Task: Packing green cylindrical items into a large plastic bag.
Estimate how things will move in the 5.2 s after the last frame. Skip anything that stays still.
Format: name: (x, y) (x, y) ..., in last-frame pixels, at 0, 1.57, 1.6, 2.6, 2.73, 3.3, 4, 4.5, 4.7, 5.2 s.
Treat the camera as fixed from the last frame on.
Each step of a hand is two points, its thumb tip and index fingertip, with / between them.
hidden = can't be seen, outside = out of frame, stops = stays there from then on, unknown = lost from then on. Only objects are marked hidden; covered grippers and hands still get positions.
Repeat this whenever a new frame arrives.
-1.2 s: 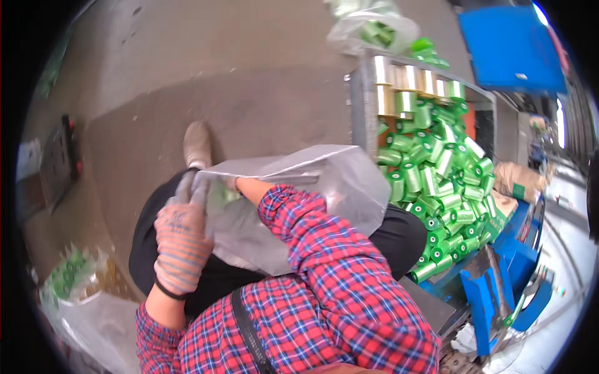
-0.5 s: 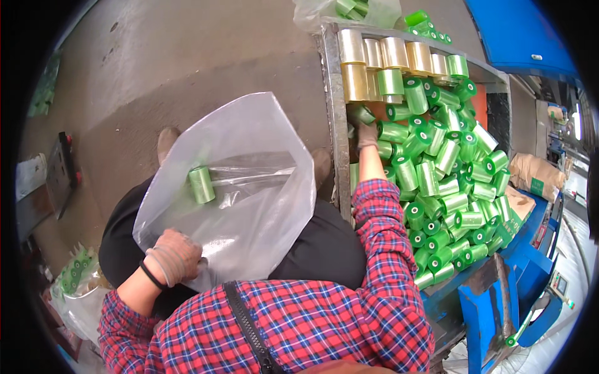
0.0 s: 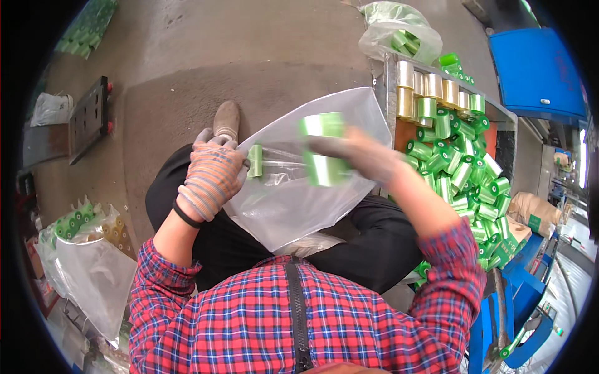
large clear plastic bag: (299, 178) (303, 154) (304, 157) (296, 170) (291, 168) (253, 170) (335, 190) (303, 175) (292, 164) (273, 174)
green film roll: (324, 150) (273, 158) stops
green film roll: hidden (390, 223) (391, 224) (298, 157) (308, 173) hidden hidden (343, 164) stops
green film roll: hidden hidden hidden hidden hidden hidden (452, 227) (309, 167) (303, 163) (327, 166)
left hand: (239, 171)/(239, 161) (278, 242)/(270, 233) (280, 245)/(273, 234) (308, 166)/(297, 148) (314, 157)/(300, 153) (310, 165)/(308, 157) (371, 204)/(374, 174) (296, 180)/(294, 155) (313, 163)/(289, 155) (315, 163)/(306, 154)
right hand: (324, 146)/(330, 152) (380, 225)/(390, 232) (384, 224)/(390, 231) (379, 185)/(384, 164) (381, 189)/(386, 166) (425, 177)/(440, 168) (441, 234)/(435, 226) (372, 176)/(390, 145) (383, 176)/(388, 156) (432, 172)/(442, 174)

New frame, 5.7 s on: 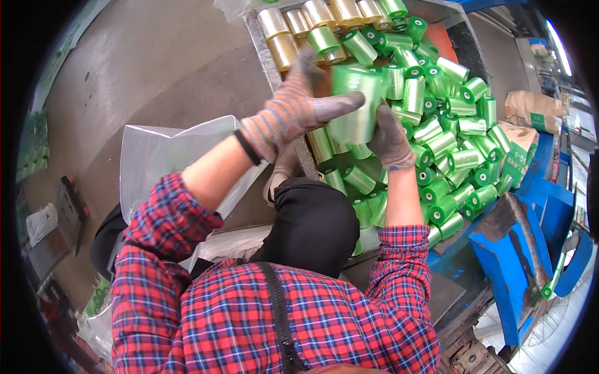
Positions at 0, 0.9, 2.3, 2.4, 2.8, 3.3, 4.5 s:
large clear plastic bag: (173, 168) (221, 174) (203, 166) (206, 167) (200, 173) (200, 173) (156, 196)
green film roll: (354, 103) (224, 164) hidden hidden hidden hidden hidden
green film roll: hidden hidden (360, 177) (357, 175) (343, 132) (187, 172) (193, 181)
green film roll: hidden hidden (338, 185) (338, 185) (338, 185) (351, 176) hidden
left hand: (358, 100)/(323, 51) (221, 217)/(217, 204) (196, 263)/(192, 252) (190, 251)/(191, 234) (353, 131)/(340, 94) (206, 165)/(197, 156) (129, 186)/(121, 172)
right hand: (367, 124)/(370, 98) (374, 184)/(325, 141) (365, 181)/(376, 170) (360, 183)/(370, 170) (359, 149)/(349, 132) (346, 185)/(353, 177) (192, 141)/(206, 133)

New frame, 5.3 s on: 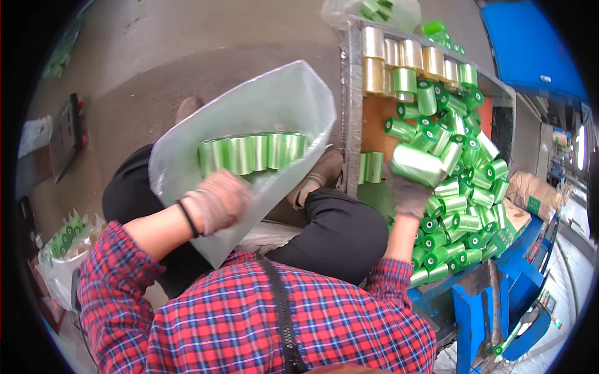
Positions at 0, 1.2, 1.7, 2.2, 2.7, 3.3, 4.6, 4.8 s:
large clear plastic bag: (243, 154) (252, 168) (246, 173) (237, 162) (249, 174) (249, 165) (248, 164) (245, 156)
green film roll: (416, 165) (229, 167) (243, 151) (243, 154) (243, 154) hidden hidden hidden
green film roll: (373, 166) (373, 166) (373, 166) (375, 169) (438, 224) (219, 153) hidden hidden
green film roll: hidden hidden hidden hidden hidden hidden (437, 221) (388, 226)
left hand: (233, 207)/(240, 206) (206, 201)/(220, 160) (263, 172)/(276, 135) (270, 196)/(277, 171) (176, 178)/(180, 157) (176, 184)/(186, 155) (309, 261)/(314, 218) (289, 247)/(299, 204)
right hand: (438, 172)/(420, 151) (297, 166)/(317, 129) (313, 138)/(333, 120) (373, 164)/(382, 165) (459, 228)/(432, 185) (201, 160)/(217, 143) (461, 224)/(444, 188) (423, 209)/(383, 170)

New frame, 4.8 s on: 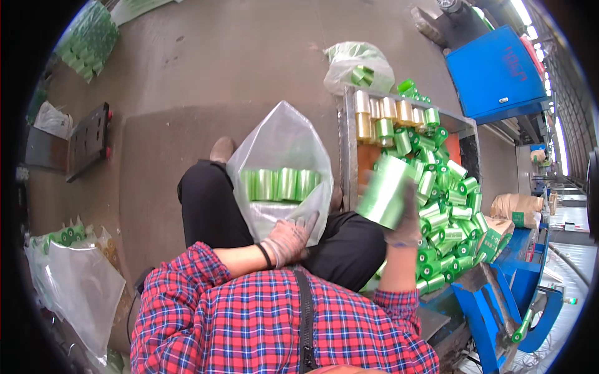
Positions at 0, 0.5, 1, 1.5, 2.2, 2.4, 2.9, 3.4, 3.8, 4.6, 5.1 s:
green film roll: (386, 191) (321, 184) (322, 184) (322, 184) (322, 184) (322, 184) (322, 184) (322, 184) (322, 184) hidden hidden
left hand: (309, 252)/(318, 215) (312, 256)/(309, 254) (203, 167)/(218, 142) (164, 153)/(162, 143) (129, 159)/(129, 148) (132, 152)/(133, 142) (146, 159)/(147, 149) (146, 154)/(148, 146) (200, 133)/(205, 116) outside outside/(470, 373)
right hand: (404, 182)/(377, 170) (305, 181)/(334, 181) (351, 204)/(349, 168) (399, 258)/(402, 264) (432, 257)/(442, 265) (424, 257)/(434, 263) (431, 262)/(431, 272) (426, 261)/(431, 280) (388, 256)/(403, 257) (376, 238)/(385, 234) (380, 244)/(388, 240)

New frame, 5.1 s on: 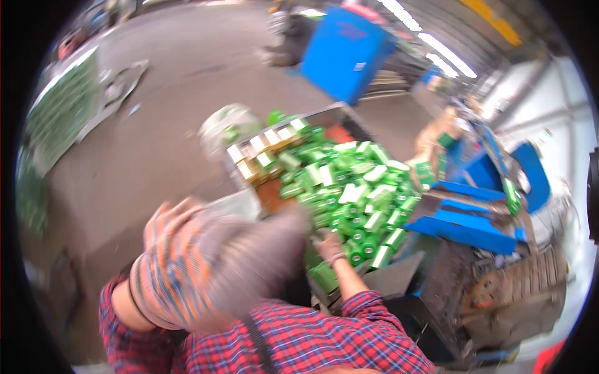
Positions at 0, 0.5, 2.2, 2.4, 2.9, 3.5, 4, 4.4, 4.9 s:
green film roll: hidden hidden (402, 238) (389, 233) hidden hidden hidden hidden hidden
green film roll: hidden hidden hidden hidden (327, 170) (293, 210) hidden hidden hidden
green film roll: hidden hidden hidden hidden (290, 159) (290, 159) (296, 159) (286, 228) hidden
green film roll: hidden hidden hidden hidden hidden (312, 148) (312, 148) (310, 150) (299, 194)
left hand: (278, 267)/(309, 219) (443, 260)/(439, 240) (120, 232)/(116, 215) (105, 271)/(100, 263) (103, 274)/(98, 267) (86, 271)/(83, 266) (86, 268)/(84, 264) (86, 262)/(86, 259) (82, 263)/(84, 262)
right hand: (315, 238)/(322, 232) (321, 229)/(328, 222) (395, 236)/(407, 236) (378, 240)/(388, 232) (319, 174)/(330, 166) (295, 205)/(301, 198) (287, 162)/(297, 153) (304, 158)/(319, 143) (300, 197)/(305, 186)

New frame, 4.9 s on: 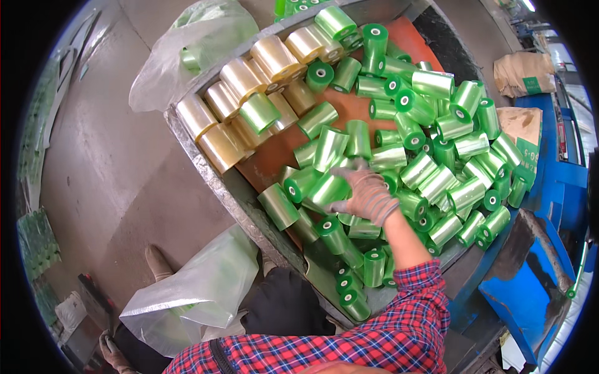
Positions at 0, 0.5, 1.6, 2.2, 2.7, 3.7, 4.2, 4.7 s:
large clear plastic bag: (192, 295) (192, 295) (216, 273) (205, 296) (206, 285) (210, 291) (222, 265) (228, 237)
green film roll: (319, 76) (324, 76) (204, 272) (190, 291) stops
green film roll: hidden hidden hidden hidden (368, 209) (199, 282) stops
green film roll: hidden hidden hidden (287, 156) (287, 156) (293, 154) (306, 168) (194, 303)
left hand: (105, 335)/(105, 330) (108, 340)/(108, 335) (228, 347)/(227, 343) (209, 345)/(206, 335) (226, 336)/(223, 322) (221, 344)/(220, 334) (229, 309)/(227, 295) (228, 289)/(228, 272)
right hand: (331, 192)/(343, 159) (310, 86)/(340, 70) (190, 276)/(205, 253) (308, 171)/(300, 155) (390, 223)/(369, 202) (283, 141)/(308, 127) (317, 173)/(305, 173) (197, 311)/(198, 277)

